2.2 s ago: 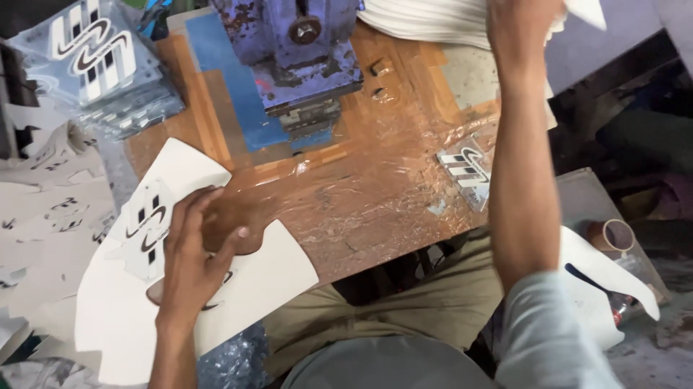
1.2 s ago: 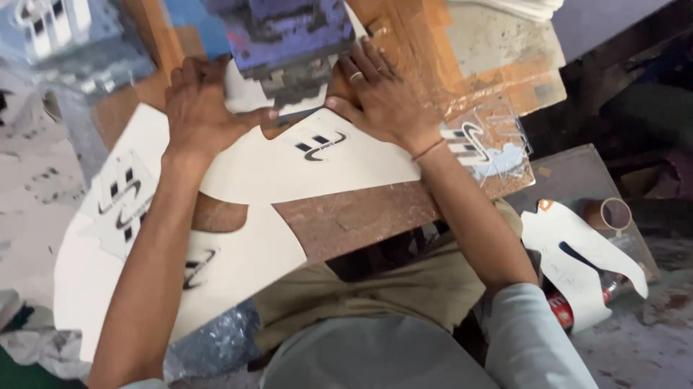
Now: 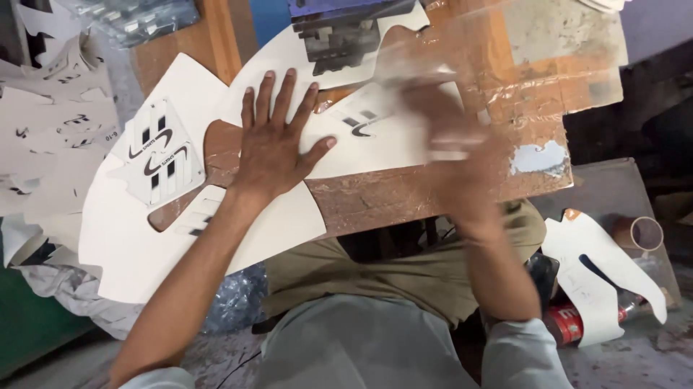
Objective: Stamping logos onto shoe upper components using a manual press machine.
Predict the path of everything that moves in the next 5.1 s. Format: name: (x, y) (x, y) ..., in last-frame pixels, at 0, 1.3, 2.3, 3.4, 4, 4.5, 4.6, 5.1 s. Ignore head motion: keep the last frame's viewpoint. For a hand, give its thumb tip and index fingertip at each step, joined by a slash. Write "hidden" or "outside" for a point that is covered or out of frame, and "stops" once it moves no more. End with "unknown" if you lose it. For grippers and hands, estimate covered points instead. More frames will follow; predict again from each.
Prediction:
white shoe upper with logo: (125, 243) (125, 243) (125, 243) (233, 300) (251, 253) (217, 243) stops
clear logo transfer film: (157, 155) (157, 155) (157, 155) (230, 223) (273, 169) (236, 350) (237, 362) (478, 137)
clear logo transfer film: (433, 108) (351, 79) (348, 74) (341, 70) stops
left hand: (332, 139)/(313, 82) (331, 130)/(303, 80) (331, 129)/(304, 77) (204, 216)/(165, 201) (272, 184)/(272, 180) (243, 329)/(248, 333) (241, 357)/(241, 357) (247, 220)/(198, 150)
right hand: (462, 130)/(461, 120) (381, 65)/(383, 47) (380, 64)/(384, 41) (412, 181)/(418, 167) (315, 139)/(295, 102) (299, 143)/(279, 125) (300, 147)/(284, 125) (486, 142)/(498, 132)

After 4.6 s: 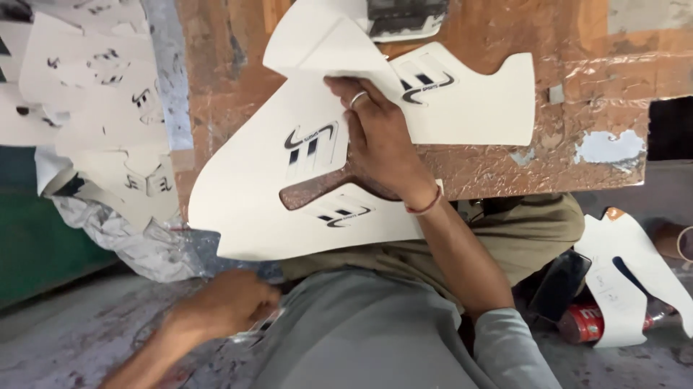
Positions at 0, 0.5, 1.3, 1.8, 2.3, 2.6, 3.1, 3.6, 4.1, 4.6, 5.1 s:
white shoe upper with logo: (254, 211) (252, 208) (52, 149) hidden hidden hidden hidden hidden hidden hidden hidden
white shoe upper with logo: (455, 108) (455, 108) (341, 80) (192, 176) (152, 187) stops
white shoe upper with logo: hidden hidden hidden hidden hidden (475, 85) (355, 155) (342, 104) (341, 72) stops
clear logo transfer film: (260, 322) (562, 123) (539, 98) outside outside outside outside outside (691, 119) (664, 129) (381, 94)
clear logo transfer film: (409, 28) (409, 28) (409, 28) (229, 95) (189, 115) stops
left hand: (263, 318)/(263, 317) (280, 185)/(235, 104) outside (190, 90)/(171, 85) (270, 124)/(240, 62) (281, 69)/(302, 14) (379, 130)/(355, 40) (372, 52)/outside (378, 97)/(373, 40) (386, 101)/(381, 43) (376, 100)/(369, 39)
right hand: (345, 112)/(330, 85) (560, 127)/(576, 117) (550, 113)/(552, 115) outside unknown

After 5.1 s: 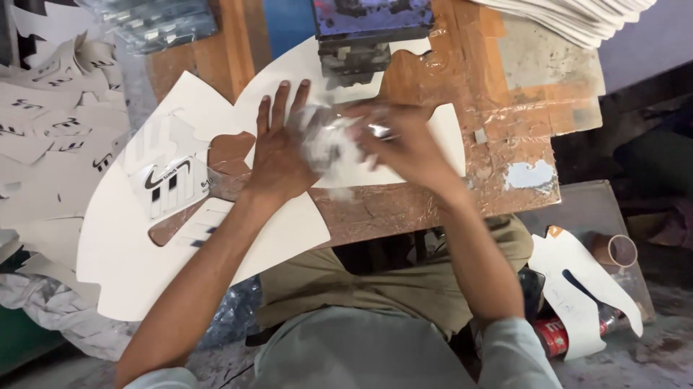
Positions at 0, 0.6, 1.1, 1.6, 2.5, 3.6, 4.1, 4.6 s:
white shoe upper with logo: (125, 254) (125, 254) (125, 254) (125, 254) (175, 254) (248, 241) (79, 249) (4, 182)
clear logo transfer film: (336, 140) (351, 87) stops
clear logo transfer film: (168, 173) (168, 173) (168, 173) (168, 173) (185, 164) (474, 225) hidden hidden
left hand: (335, 149)/(324, 101) (342, 150)/(326, 101) (337, 139)/(313, 90) (338, 137)/(314, 88) (207, 127)/(164, 93) (270, 139)/(276, 119) (44, 175)/(0, 139) outside
right hand: (370, 136)/(365, 119) (392, 64)/(387, 56) (384, 83)/(383, 69) (383, 77)/(384, 60) (402, 132)/(409, 116) (480, 222)/(473, 214) (421, 214)/(422, 198) (428, 161)/(431, 156)

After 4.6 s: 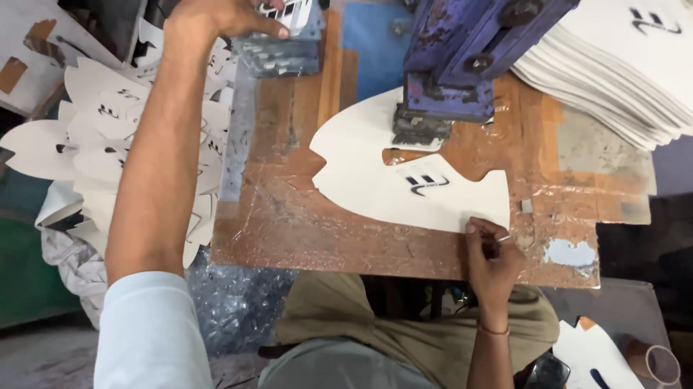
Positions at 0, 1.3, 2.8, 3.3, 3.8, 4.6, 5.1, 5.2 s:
white shoe upper with logo: (357, 162) (290, 234) hidden (83, 195) (83, 195) hidden hidden hidden
white shoe upper with logo: hidden hidden hidden hidden hidden (366, 271) (362, 187) (366, 192)
clear logo transfer film: (417, 143) (330, 174) hidden hidden hidden hidden hidden hidden
clear logo transfer film: (284, 13) (536, 199) (536, 224) stops
left hand: (283, 30)/(270, 5) (299, 156)/(285, 163) unknown
right hand: (472, 225)/(476, 220) (516, 227)/(525, 214) unknown

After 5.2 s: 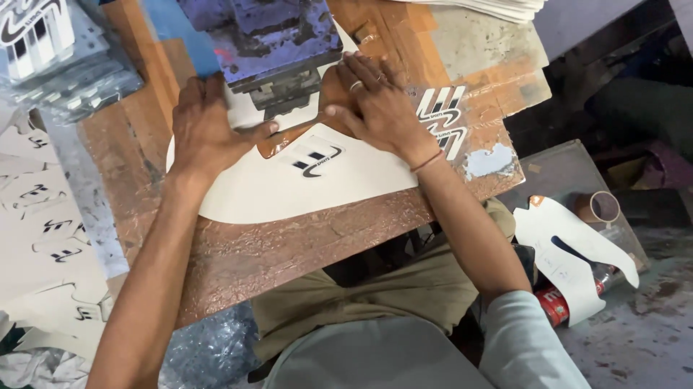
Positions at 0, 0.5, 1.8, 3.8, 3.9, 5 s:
white shoe upper with logo: (249, 173) (232, 156) stops
clear logo transfer film: (441, 122) (481, 135) (283, 117) (134, 208) stops
clear logo transfer film: hidden hidden hidden hidden (26, 8) (343, 203)
left hand: (271, 129)/(224, 81) (286, 168)/(264, 129) (288, 171)/(250, 124) unknown
right hand: (327, 111)/(343, 70) (490, 164)/(507, 155) (317, 101)/(318, 85) (374, 158)/(376, 151) (373, 157)/(374, 149) (379, 185)/(374, 178)

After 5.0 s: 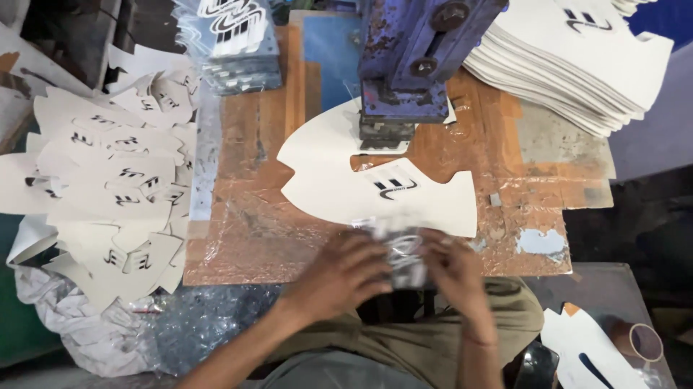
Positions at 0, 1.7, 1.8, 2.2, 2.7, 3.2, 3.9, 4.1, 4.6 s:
white shoe upper with logo: (574, 38) (574, 38) (552, 67) (445, 210) (392, 223) (370, 185) stops
clear logo transfer film: (398, 254) (544, 236) (544, 236) (544, 236) (544, 236) (544, 236) (483, 216) (367, 210) (390, 147)
left hand: (376, 276)/(382, 261) (211, 215)/(179, 186) (257, 211)/(237, 179) (306, 173)/(327, 144) (372, 215)/(351, 150) (371, 164)/(342, 113) (368, 196)/(365, 157) (366, 196)/(368, 154) (373, 196)/(356, 150)

